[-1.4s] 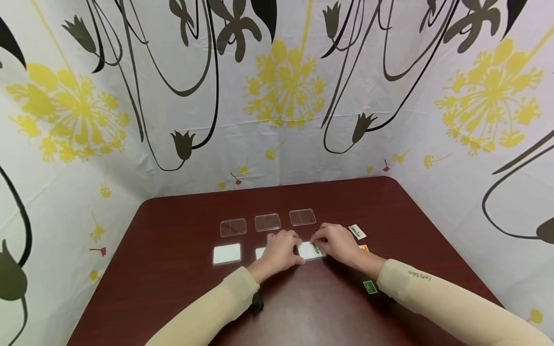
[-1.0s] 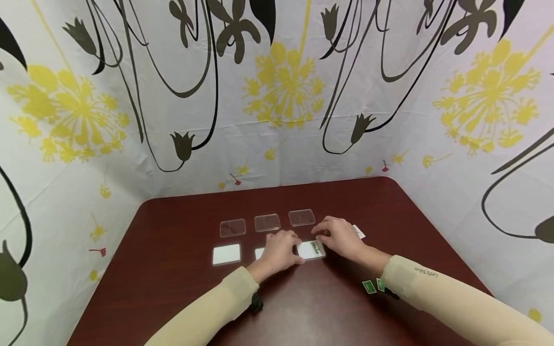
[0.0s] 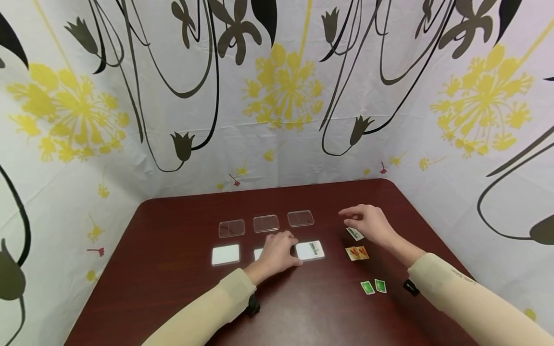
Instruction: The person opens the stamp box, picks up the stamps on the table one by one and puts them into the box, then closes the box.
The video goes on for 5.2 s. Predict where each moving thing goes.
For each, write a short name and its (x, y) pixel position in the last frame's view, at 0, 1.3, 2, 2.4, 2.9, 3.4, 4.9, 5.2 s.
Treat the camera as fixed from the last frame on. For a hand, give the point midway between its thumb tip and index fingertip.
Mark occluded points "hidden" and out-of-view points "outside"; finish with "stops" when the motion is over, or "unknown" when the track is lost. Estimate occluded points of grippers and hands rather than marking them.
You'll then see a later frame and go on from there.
white stamp with green print: (355, 234) (354, 232) (354, 233) (355, 231) (352, 223) (343, 230) (307, 246) (305, 249)
right hand: (347, 219) (357, 232) (358, 232) (360, 229) (357, 221) (348, 224) (312, 241) (309, 245)

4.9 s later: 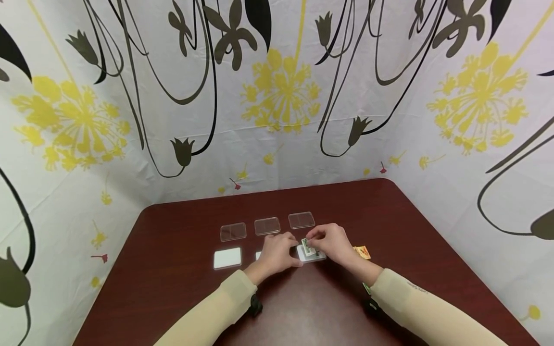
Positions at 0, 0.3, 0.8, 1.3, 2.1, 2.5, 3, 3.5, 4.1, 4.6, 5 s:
left hand: (306, 254) (306, 254) (306, 254) (306, 254) (306, 255) (305, 254) (303, 251) (289, 253) (277, 256) (272, 258) (270, 260)
right hand: (312, 242) (309, 246) (308, 248) (307, 247) (307, 248) (308, 244) (317, 241) (341, 240) (357, 250) (355, 252) (355, 254)

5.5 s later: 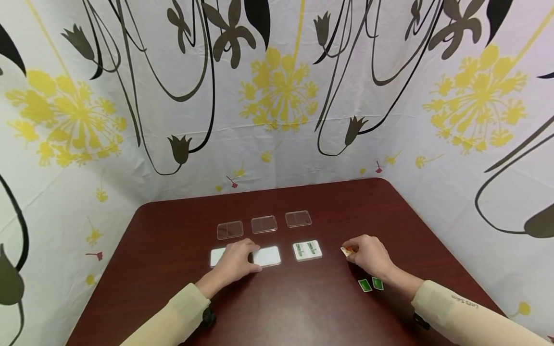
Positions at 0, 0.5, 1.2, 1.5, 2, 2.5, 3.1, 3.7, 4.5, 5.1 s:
orange and yellow stamp: (347, 251) (348, 252) (347, 249) (344, 244) (334, 239) (315, 235) (292, 239) (277, 248) (273, 254) (272, 256)
right hand: (352, 252) (351, 247) (351, 247) (348, 243) (339, 237) (320, 231) (297, 234) (281, 243) (275, 250) (276, 251)

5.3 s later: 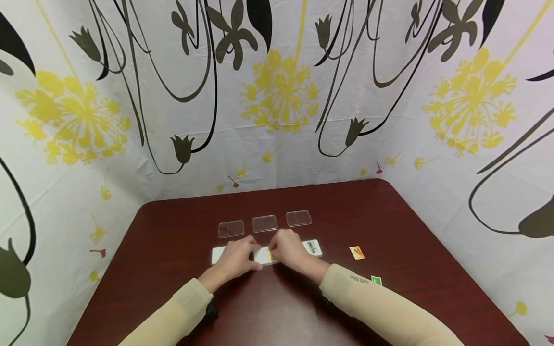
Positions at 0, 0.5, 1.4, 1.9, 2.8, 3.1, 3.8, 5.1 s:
right hand: (277, 250) (277, 251) (276, 250) (285, 247) (345, 245) (361, 245) (363, 246) (359, 250)

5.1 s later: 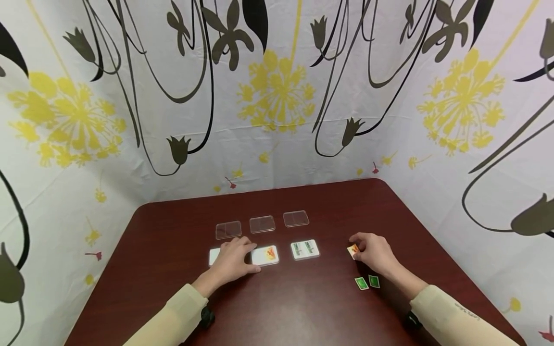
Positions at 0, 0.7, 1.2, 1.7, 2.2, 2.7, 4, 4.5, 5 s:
orange and yellow stamp: (353, 251) (355, 243) (355, 234) (341, 231) (318, 233) (302, 234) (259, 248) (259, 255) (258, 257)
right hand: (357, 249) (361, 240) (359, 231) (345, 226) (321, 227) (306, 229) (265, 244) (261, 250) (261, 251)

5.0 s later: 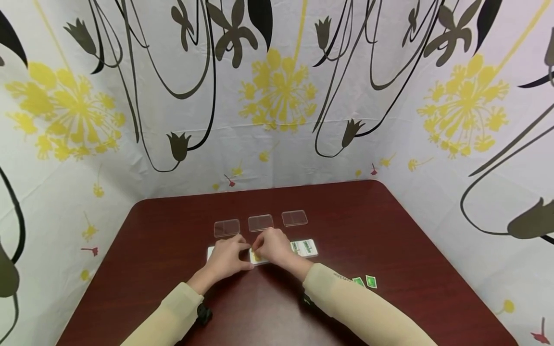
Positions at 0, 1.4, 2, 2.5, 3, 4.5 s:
left hand: (258, 257) (258, 256) (255, 256) (250, 255) (237, 252) (224, 255)
right hand: (261, 250) (266, 241) (280, 242) (305, 243) (336, 248) (360, 281)

